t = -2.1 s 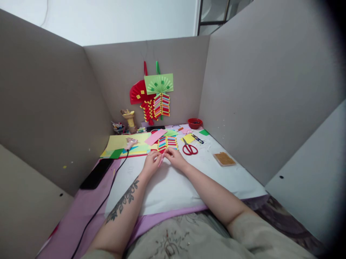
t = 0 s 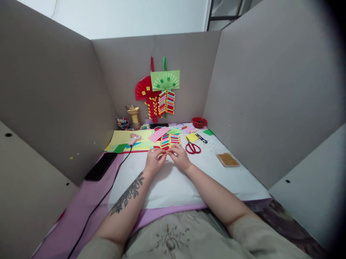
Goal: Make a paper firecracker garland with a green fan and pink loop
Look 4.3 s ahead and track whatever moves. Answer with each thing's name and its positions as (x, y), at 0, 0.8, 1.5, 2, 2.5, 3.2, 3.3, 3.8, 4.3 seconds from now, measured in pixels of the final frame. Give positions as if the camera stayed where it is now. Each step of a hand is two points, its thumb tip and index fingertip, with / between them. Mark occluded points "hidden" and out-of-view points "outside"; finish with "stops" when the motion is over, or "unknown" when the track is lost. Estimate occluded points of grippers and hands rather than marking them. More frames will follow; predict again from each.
small pleated pink paper: (167, 153) (165, 155) (164, 158) (166, 158) (165, 160) (165, 157) (166, 155) (165, 155) (167, 153)
left hand: (166, 154)/(167, 153) (163, 153)/(164, 151) (167, 152)/(167, 157) (168, 155)/(169, 159) (169, 154)/(169, 162) (168, 154)/(168, 155) stops

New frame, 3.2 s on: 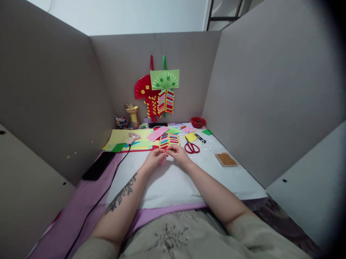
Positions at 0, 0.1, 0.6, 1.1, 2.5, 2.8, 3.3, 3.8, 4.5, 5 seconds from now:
small pleated pink paper: (164, 157) (164, 154) (163, 155) (166, 153) (162, 152) (157, 147) (149, 146) (147, 144) (145, 146) (146, 152)
left hand: (167, 154)/(166, 154) (167, 153)/(165, 154) (164, 153)/(164, 155) (167, 153)/(166, 154) (163, 151)/(162, 152) (159, 145)/(158, 146) (154, 145)/(152, 144) (150, 143)/(149, 144) (149, 145)/(148, 146) (148, 152)/(148, 153)
right hand: (167, 151)/(166, 151) (167, 152)/(165, 151) (166, 153)/(165, 152) (167, 152)/(166, 152) (163, 150)/(163, 149) (159, 144)/(160, 144) (154, 143)/(154, 143) (152, 142)/(151, 142) (140, 133)/(138, 134) (131, 142)/(130, 143)

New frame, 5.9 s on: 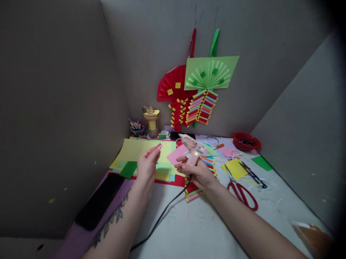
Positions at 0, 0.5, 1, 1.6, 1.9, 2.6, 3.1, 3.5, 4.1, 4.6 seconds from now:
small pleated pink paper: (157, 149) (162, 151) (162, 153) (163, 152) (163, 152) (171, 148) (186, 157) (188, 162) (188, 161) (188, 153)
pink hot glue gun: (193, 147) (191, 157) (188, 159) (189, 158) (190, 156) (146, 150) stops
left hand: (160, 149)/(158, 147) (165, 151)/(164, 149) (167, 152)/(166, 150) (167, 152)/(166, 151) (167, 152)/(166, 151) (175, 147)/(174, 145) (187, 157)/(185, 155) (192, 158)/(191, 159) (189, 156)/(187, 155) (186, 155)/(183, 156)
right hand: (182, 166)/(182, 159) (181, 165)/(181, 162) (179, 167)/(179, 163) (180, 165)/(180, 162) (181, 164)/(181, 160) (173, 145)/(172, 142) (188, 156)/(190, 154) (190, 155)/(192, 156) (190, 156)/(192, 157) (196, 150)/(193, 151)

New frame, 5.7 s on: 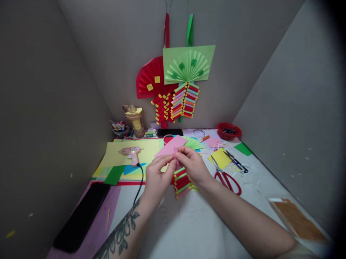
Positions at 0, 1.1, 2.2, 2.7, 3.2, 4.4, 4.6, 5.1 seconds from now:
small pleated pink paper: (176, 158) (174, 167) (178, 162) (196, 147) (240, 134) (202, 216) (200, 219) (196, 218)
left hand: (175, 162)/(177, 159) (168, 160)/(171, 163) (176, 162)/(175, 156) (170, 158)/(168, 155) (157, 205)/(158, 208) (183, 212)/(178, 213) (184, 216)/(180, 220) (177, 210)/(181, 222)
right hand: (176, 153)/(177, 156) (171, 159)/(174, 161) (175, 154)/(179, 157) (202, 139)/(204, 140) (247, 127)/(249, 130) (198, 211)/(198, 203) (196, 213)/(196, 202) (195, 217)/(195, 202)

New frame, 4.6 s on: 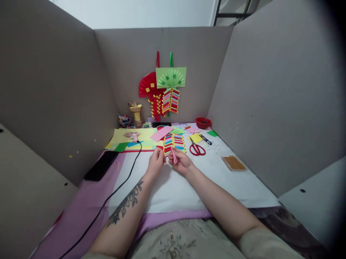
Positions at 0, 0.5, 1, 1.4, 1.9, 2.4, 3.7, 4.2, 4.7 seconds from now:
left hand: (164, 152)/(163, 156) (161, 149)/(163, 159) (171, 156)/(174, 155) (169, 155)/(172, 154) (170, 155)/(171, 159) (168, 155)/(171, 153) (172, 160)/(172, 164) (169, 156)/(171, 158) (169, 157)/(171, 156)

